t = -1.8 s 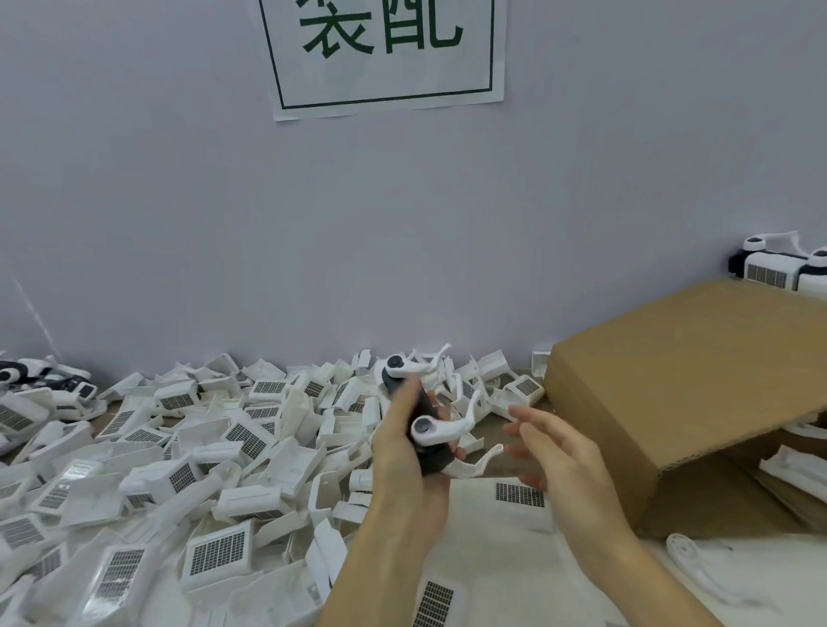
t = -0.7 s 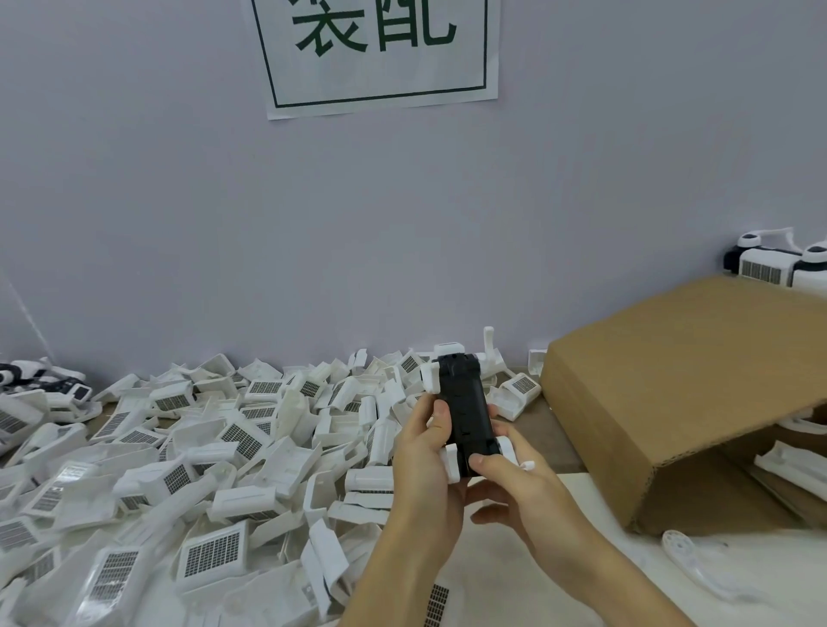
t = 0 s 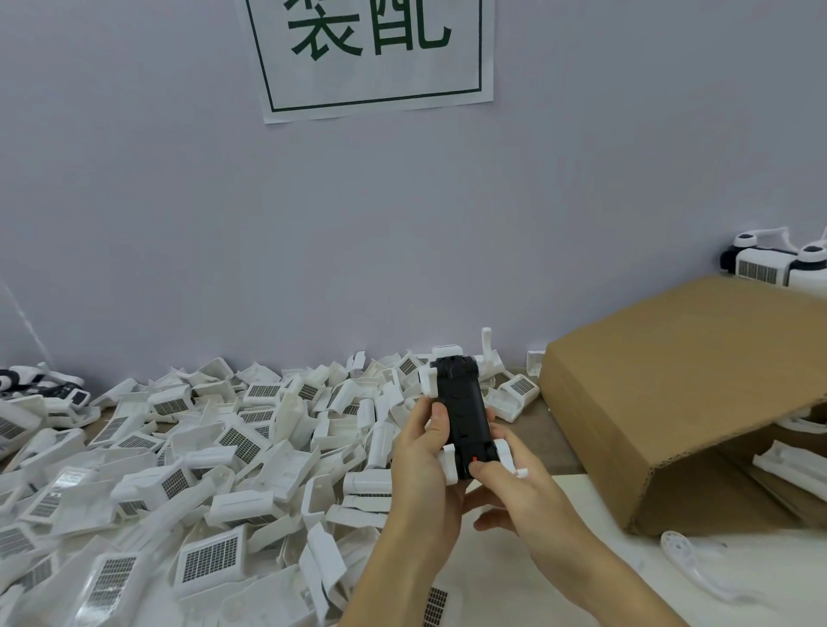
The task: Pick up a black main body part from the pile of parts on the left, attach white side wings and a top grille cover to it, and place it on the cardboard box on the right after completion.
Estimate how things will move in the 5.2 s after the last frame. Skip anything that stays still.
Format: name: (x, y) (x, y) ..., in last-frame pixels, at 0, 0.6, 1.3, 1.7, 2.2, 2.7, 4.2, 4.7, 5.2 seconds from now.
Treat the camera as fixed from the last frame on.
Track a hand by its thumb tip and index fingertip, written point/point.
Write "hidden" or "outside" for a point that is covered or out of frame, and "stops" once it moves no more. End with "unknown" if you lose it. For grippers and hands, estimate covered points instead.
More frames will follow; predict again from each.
black toy robot dog body with white legs: (464, 414) (445, 411) (449, 410) (444, 411) (447, 411) (397, 410) (491, 432) (493, 432) (480, 427)
white grille cover: (504, 494) (504, 494) (504, 494) (504, 494) (504, 494) (504, 494) (512, 434) (509, 436) (484, 430)
left hand: (444, 402)/(473, 390) (430, 401)/(459, 394) (433, 402)/(455, 385) (429, 403)/(451, 389) (432, 404)/(456, 391) (382, 391)/(401, 379) (476, 412)/(508, 400) (475, 420)/(512, 410) (486, 399)/(505, 404)
right hand: (465, 462)/(454, 424) (465, 447)/(448, 428) (464, 448)/(447, 446) (465, 454)/(448, 450) (458, 452)/(447, 445) (509, 471)/(477, 422) (497, 422)/(516, 400) (488, 422)/(510, 404) (483, 422)/(480, 408)

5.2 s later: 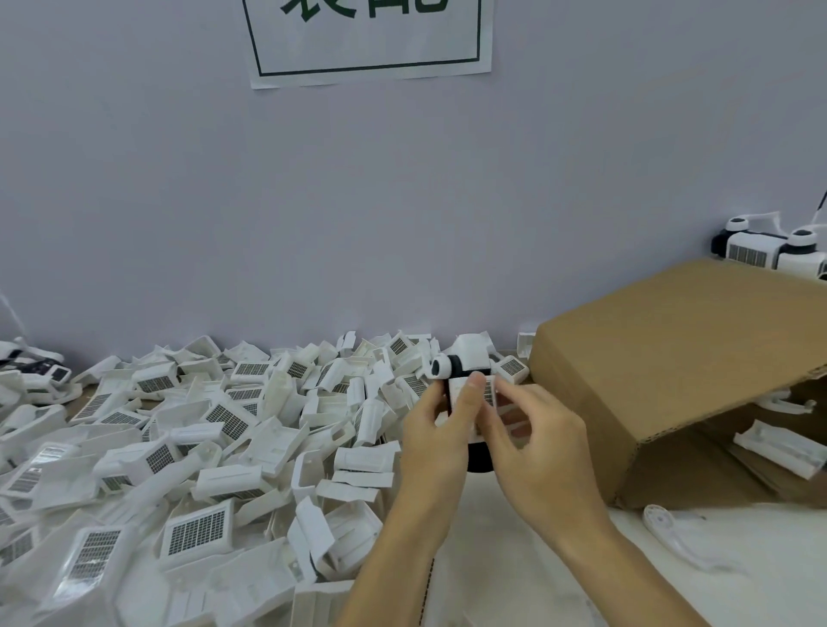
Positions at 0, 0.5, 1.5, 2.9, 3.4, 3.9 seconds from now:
black toy robot dog body with white legs: (470, 403) (488, 414) (482, 406) (484, 411) (450, 434) (671, 234)
white grille cover: (476, 403) (490, 419) (483, 410) (490, 386) hidden hidden
left hand: (477, 375)/(496, 381) (485, 384)/(499, 400) (487, 403)/(497, 386) (430, 373)/(434, 350) (412, 367)/(418, 364) (410, 365)/(429, 348)
right hand: (474, 398)/(471, 384) (498, 381)/(467, 396) (497, 394)/(477, 402) (511, 399)/(473, 417) (463, 469)/(456, 446) (642, 262)/(634, 256)

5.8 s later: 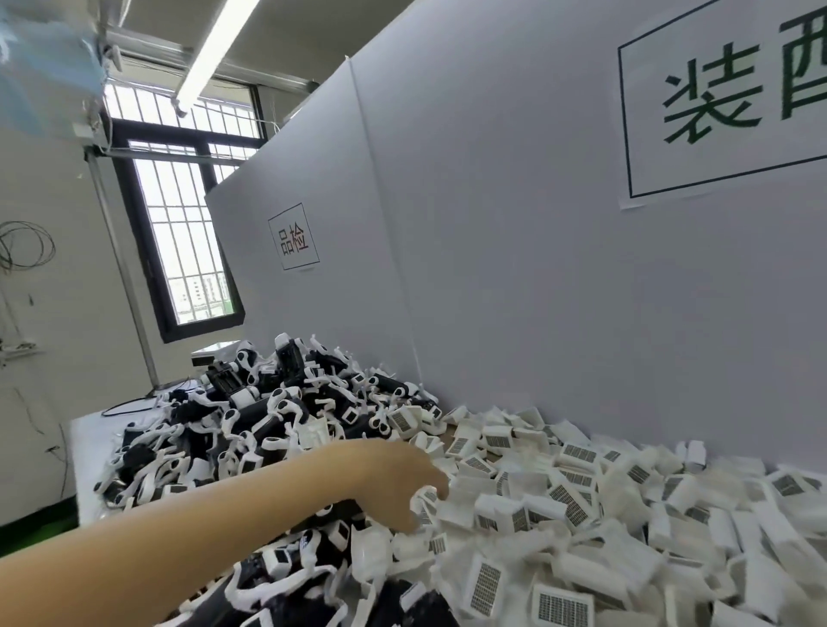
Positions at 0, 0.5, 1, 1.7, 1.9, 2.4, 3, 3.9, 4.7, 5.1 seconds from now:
black toy robot dog body with white legs: (413, 608) hidden hidden outside outside outside outside outside outside outside

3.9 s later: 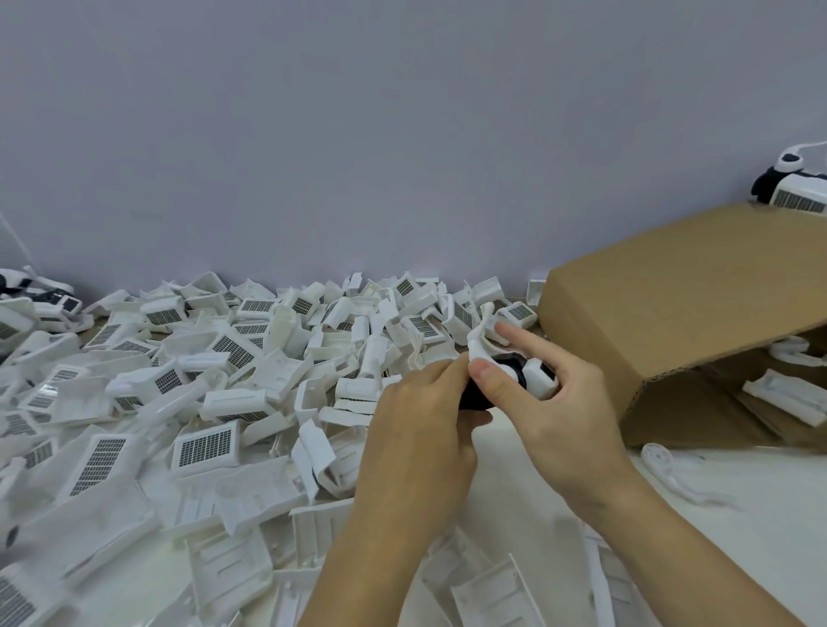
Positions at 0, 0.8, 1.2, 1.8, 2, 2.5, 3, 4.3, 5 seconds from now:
black toy robot dog body with white legs: (498, 379) (381, 368) (425, 358) (438, 369) (438, 368) (440, 368) (438, 368) (441, 365) (380, 354)
left hand: (473, 399)/(492, 376) (356, 317)/(389, 321) (391, 331)/(429, 331) (408, 344)/(429, 347) (408, 342)/(429, 343) (409, 343)/(436, 347) (407, 342)/(432, 342) (409, 335)/(432, 339) (348, 337)/(373, 330)
right hand: (476, 372)/(489, 321) (490, 379)/(463, 375) (469, 441)/(429, 400) (447, 416)/(432, 409) (451, 425)/(428, 412) (446, 411)/(428, 400) (450, 432)/(428, 404) (453, 417)/(431, 403) (408, 533)/(402, 412)

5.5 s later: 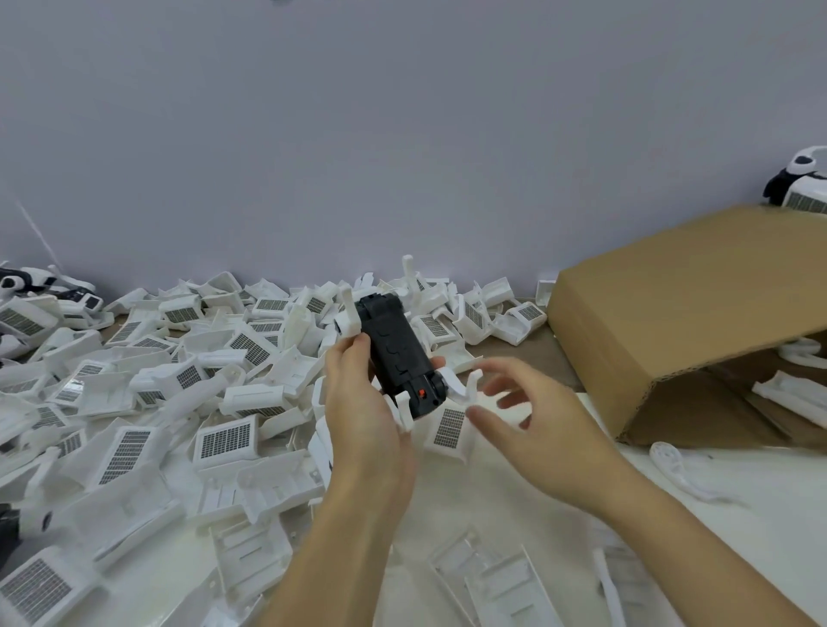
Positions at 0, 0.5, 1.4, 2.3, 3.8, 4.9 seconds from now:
black toy robot dog body with white legs: (398, 354) (452, 368) (440, 370) (435, 369) (493, 359) (490, 383)
white grille cover: hidden hidden (544, 403) (537, 364) (509, 364) (491, 391)
left hand: (367, 333)/(382, 322) (422, 338)/(440, 330) (416, 348)/(426, 339) (440, 337)/(426, 349) (489, 344)/(505, 333) (476, 351)/(504, 368)
right hand: (461, 407)/(460, 368) (620, 508)/(619, 462) (527, 368)/(540, 393) (520, 372)/(547, 326) (478, 360)/(510, 330) (501, 346)/(469, 361)

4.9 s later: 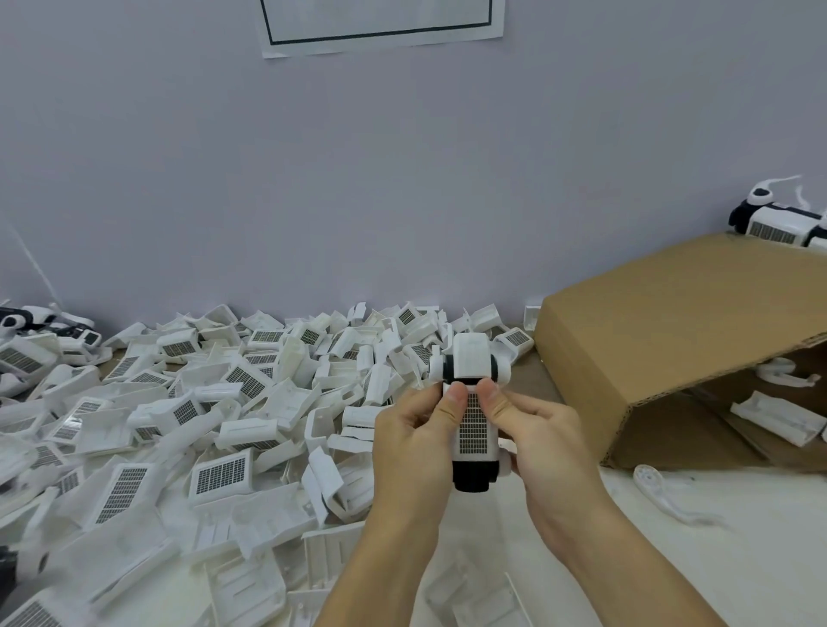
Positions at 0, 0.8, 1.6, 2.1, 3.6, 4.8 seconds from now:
black toy robot dog body with white legs: (473, 414) (475, 395) (468, 387) (451, 379) (449, 383) (496, 390)
white grille cover: (474, 421) (474, 394) (470, 384) (455, 375) (457, 382) hidden
left hand: (460, 382)/(487, 398) (477, 381)/(494, 403) (480, 381)/(484, 385) (471, 389)/(473, 381) (476, 376)/(479, 371) (479, 429)/(495, 412)
right hand: (481, 379)/(453, 393) (494, 376)/(464, 403) (486, 385)/(464, 382) (472, 393)/(453, 371) (439, 442)/(446, 403) (457, 403)/(486, 344)

